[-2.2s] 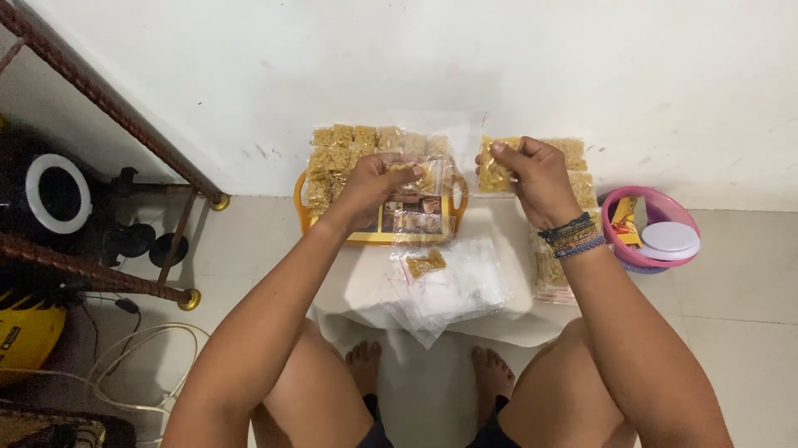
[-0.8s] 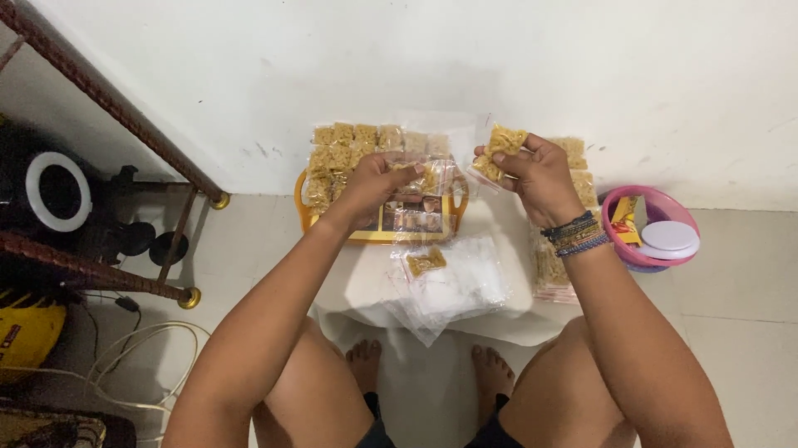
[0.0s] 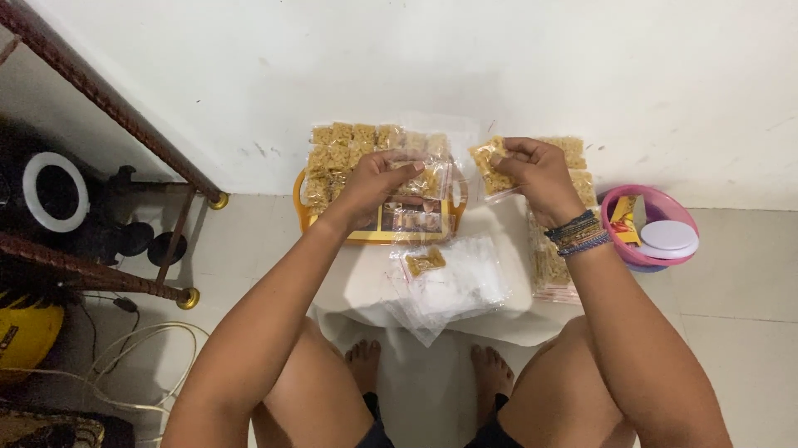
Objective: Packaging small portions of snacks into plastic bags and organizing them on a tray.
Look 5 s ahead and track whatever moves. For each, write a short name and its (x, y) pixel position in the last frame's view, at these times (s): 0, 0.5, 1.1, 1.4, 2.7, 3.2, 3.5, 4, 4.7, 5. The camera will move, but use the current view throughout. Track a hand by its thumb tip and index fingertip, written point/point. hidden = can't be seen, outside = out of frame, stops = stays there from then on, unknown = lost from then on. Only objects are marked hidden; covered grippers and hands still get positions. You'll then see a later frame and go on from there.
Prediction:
small yellow snack packet: (493, 167) (482, 167) (459, 172) (455, 173) (440, 166) (437, 162) (433, 169) stops
left hand: (420, 169)/(419, 160) (416, 163)/(419, 166) (418, 158)/(427, 173) (422, 161)/(428, 178) (415, 142)/(421, 169) (428, 131)/(430, 162) (432, 162)/(435, 182) (424, 154)/(431, 180) (429, 151)/(425, 178) (427, 128)/(429, 166)
right hand: (498, 162)/(504, 148) (500, 174)/(492, 146) (490, 176)/(477, 154) (485, 176)/(471, 158) (474, 169)/(457, 151) (477, 172)/(453, 146) (463, 189)/(446, 158) (467, 183)/(452, 165) (466, 189)/(452, 165) (472, 181)/(454, 163)

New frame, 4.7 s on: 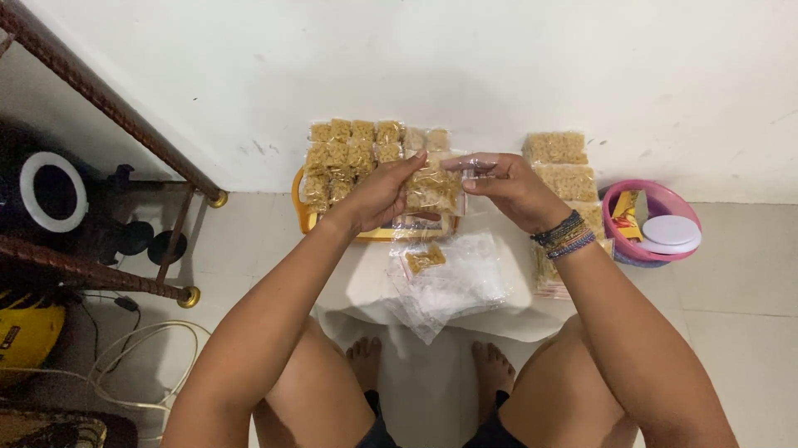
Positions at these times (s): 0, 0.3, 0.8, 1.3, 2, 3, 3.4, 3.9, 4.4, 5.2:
large clear plastic bag: (431, 185) (430, 185) (429, 187) (428, 185) (427, 186) (424, 182) (423, 182) (425, 182) (428, 180) (415, 170)
small yellow snack packet: (431, 168) (430, 166) (425, 167) (427, 168) (422, 167) (418, 164) (419, 166) (423, 167) (425, 169) (410, 152)
left hand: (426, 149)/(423, 176) (423, 126)/(426, 165) (445, 171)/(424, 189) (420, 154)/(418, 179) (431, 177)/(423, 181) (426, 188)/(421, 170) (420, 189)/(414, 175) (425, 194)/(417, 177) (435, 205)/(432, 177) (413, 166)/(405, 161)
right hand: (464, 187)/(449, 163) (469, 178)/(452, 160) (461, 191)/(443, 166) (464, 184)/(453, 164) (456, 191)/(444, 172) (461, 180)/(453, 162) (457, 187)/(450, 165) (458, 186)/(454, 165) (464, 179)/(465, 159) (466, 160)/(475, 135)

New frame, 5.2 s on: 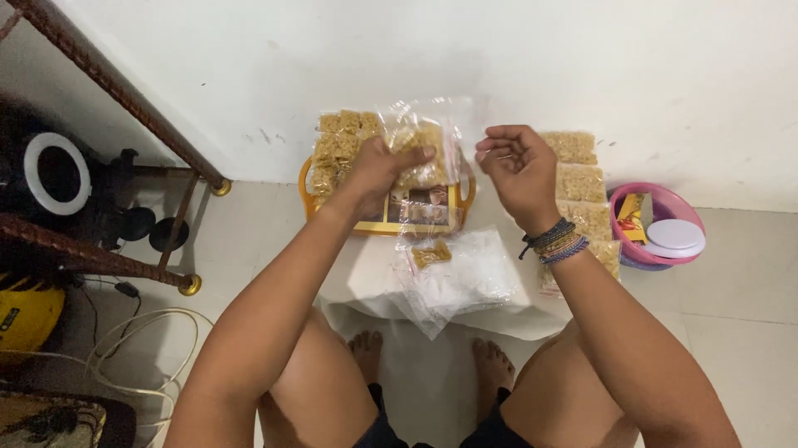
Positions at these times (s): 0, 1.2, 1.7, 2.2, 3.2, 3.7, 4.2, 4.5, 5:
large clear plastic bag: (426, 162) (399, 143) (406, 139) (418, 150) (425, 156) (424, 166) stops
small yellow snack packet: hidden hidden (396, 196) (485, 168) (503, 153) (502, 167) (494, 165) (493, 172) (485, 161)
left hand: (425, 158)/(416, 152) (394, 118)/(377, 151) (399, 122)/(380, 149) (399, 136)/(396, 148) (400, 142)/(397, 156) (416, 143)/(398, 165) (423, 143)/(411, 162) (407, 146)/(402, 161) (410, 142)/(403, 160)
right hand: (479, 153)/(489, 129) (338, 203)/(337, 200) (398, 210)/(400, 193) (474, 186)/(485, 168) (503, 153)/(514, 142) (503, 152)/(511, 144) (491, 164)/(494, 148) (497, 148)/(500, 158) (482, 173)/(497, 158)

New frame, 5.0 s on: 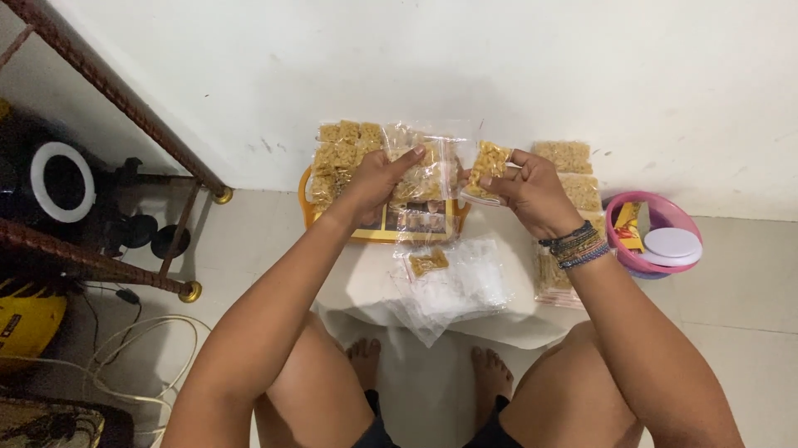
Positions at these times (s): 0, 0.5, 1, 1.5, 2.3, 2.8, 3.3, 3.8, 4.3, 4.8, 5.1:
large clear plastic bag: (425, 177) (426, 175) (427, 176) (429, 183) (430, 184) (430, 185) (436, 190) stops
small yellow snack packet: (487, 171) (489, 168) (495, 168) (492, 168) (488, 169) (483, 179) (474, 169) (460, 164) (448, 165) (439, 163) (439, 158)
left hand: (415, 153)/(408, 169) (409, 153)/(406, 169) (409, 154)/(407, 167) (424, 152)/(410, 176) (416, 151)/(422, 168) (422, 140)/(428, 160) (422, 154)/(429, 174) (427, 143)/(430, 170) (441, 156)/(439, 176) (457, 179)/(436, 186) (437, 183)/(433, 179)
right hand: (484, 183)/(499, 168) (488, 190)/(498, 159) (489, 165)/(496, 157) (498, 174)/(502, 154) (505, 176)/(498, 155) (505, 185)/(490, 166) (495, 179)/(494, 154) (501, 159)/(489, 163) (498, 162)/(471, 162) (486, 176)/(468, 168) (492, 172)/(467, 161)

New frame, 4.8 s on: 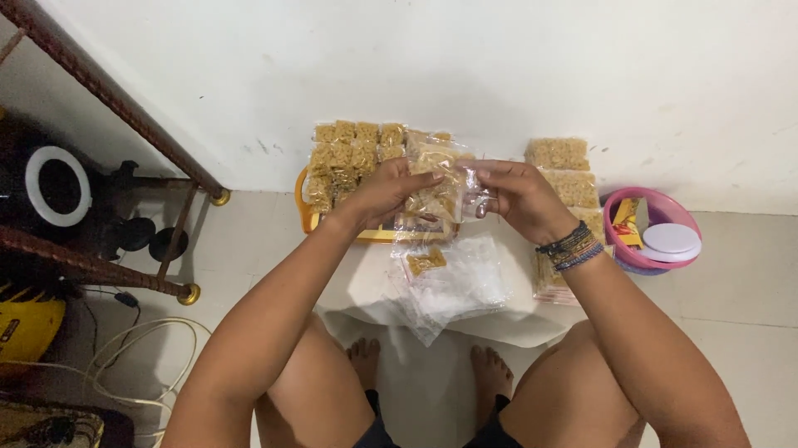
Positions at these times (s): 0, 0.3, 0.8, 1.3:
left hand: (454, 176)/(433, 184) (434, 180)/(430, 177) (456, 177)/(428, 187) (439, 176)/(424, 196)

